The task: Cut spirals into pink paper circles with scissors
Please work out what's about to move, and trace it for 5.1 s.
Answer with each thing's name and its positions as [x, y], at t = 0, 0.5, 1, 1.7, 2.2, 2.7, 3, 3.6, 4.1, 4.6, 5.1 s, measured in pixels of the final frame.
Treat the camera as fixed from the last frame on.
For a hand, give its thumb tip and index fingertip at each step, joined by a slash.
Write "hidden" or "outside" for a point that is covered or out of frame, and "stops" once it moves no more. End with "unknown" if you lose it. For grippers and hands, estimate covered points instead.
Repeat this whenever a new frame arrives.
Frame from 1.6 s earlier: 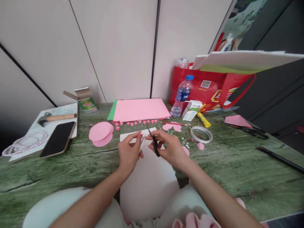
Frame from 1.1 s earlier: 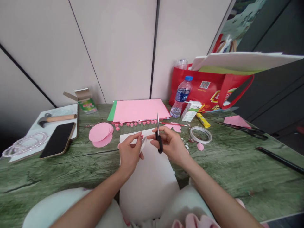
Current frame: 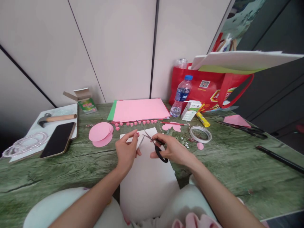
black-handled scissors: [156, 146] [156, 147] [158, 148] [167, 138] [167, 142] stops
thin tape roll: [140, 142] [140, 145] [142, 145] [146, 150] [146, 158] stops
small pink paper rose: [137, 134] [139, 135] [141, 135] [150, 141] [150, 144] [148, 142] [147, 142] [148, 142] [150, 142] [150, 143] [148, 139]
left hand: [139, 134]/[139, 131] [142, 134]/[140, 132] [143, 135]/[142, 133] [150, 142]/[152, 139] [151, 144]/[153, 142] [149, 142]/[151, 139] [148, 142]/[150, 140] [148, 142]/[151, 141] [149, 142]/[154, 141] [151, 143]/[154, 142] [149, 139]/[150, 138]
right hand: [151, 156]/[153, 144] [150, 158]/[153, 150] [152, 157]/[157, 153] [170, 141]/[167, 135] [176, 141]/[164, 140] [160, 142]/[158, 144] [159, 144]/[159, 145] [154, 140]/[153, 144] [151, 143]/[151, 148] [151, 144]/[153, 145] [153, 141]/[154, 140]

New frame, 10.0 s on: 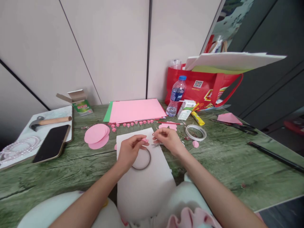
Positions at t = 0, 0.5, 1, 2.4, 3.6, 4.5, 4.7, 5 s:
right hand: [155, 134]/[155, 136] [150, 141]/[149, 138] [150, 140]/[148, 141] [149, 143]/[143, 143] [147, 144]/[144, 143] [145, 144]/[145, 141] stops

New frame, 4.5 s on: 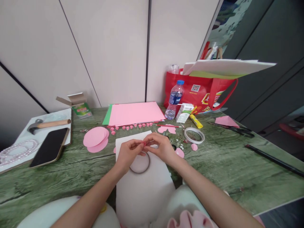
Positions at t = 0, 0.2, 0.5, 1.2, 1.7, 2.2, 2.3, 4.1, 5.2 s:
black-handled scissors: [173, 148] [173, 148] [173, 148] [173, 148] [173, 148] [173, 148] [173, 148] [162, 145] [169, 134]
small pink paper rose: [144, 144] [144, 144] [144, 143] [144, 142] hidden hidden hidden [154, 122] [154, 122]
pink paper circle: [95, 137] [95, 137] [95, 137] [95, 137] [95, 137] [95, 137] [95, 137] [97, 136] [137, 164]
left hand: [146, 144]/[147, 144] [146, 143]/[147, 143] [146, 143]/[147, 144] [143, 140]/[145, 141] [142, 147]/[144, 147] [141, 147]/[144, 148] [140, 147]/[144, 147] [99, 141]/[98, 143] [135, 158]/[131, 159]

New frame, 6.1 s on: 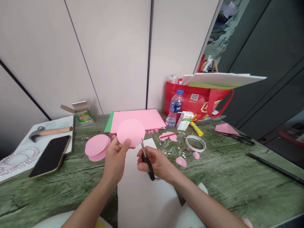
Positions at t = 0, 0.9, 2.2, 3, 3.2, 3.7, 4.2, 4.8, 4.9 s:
pink paper circle: [131, 132] [132, 135] [134, 136] [134, 139] stops
left hand: [131, 140]/[131, 136] [136, 143]/[136, 144] [141, 146]/[138, 150] [140, 147]/[136, 157] [140, 148]/[135, 158] [138, 146]/[135, 155] [141, 146]/[139, 157] stops
right hand: [136, 170]/[139, 158] [137, 160]/[141, 156] [137, 162]/[144, 153] [137, 163]/[145, 150] [138, 162]/[146, 151] [138, 163]/[146, 153] [137, 164]/[145, 154] [138, 163]/[147, 151] [138, 162]/[146, 152]

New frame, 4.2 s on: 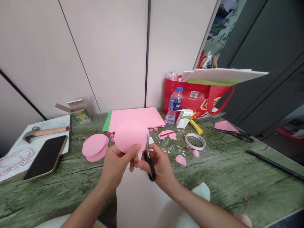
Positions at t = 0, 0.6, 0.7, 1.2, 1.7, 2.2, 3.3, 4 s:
right hand: [136, 165]/[144, 154] [136, 164]/[146, 151] [137, 163]/[145, 152] [137, 164]/[145, 154] [137, 165]/[146, 149] [138, 163]/[146, 151] [138, 163]/[149, 147] [137, 166]/[149, 149]

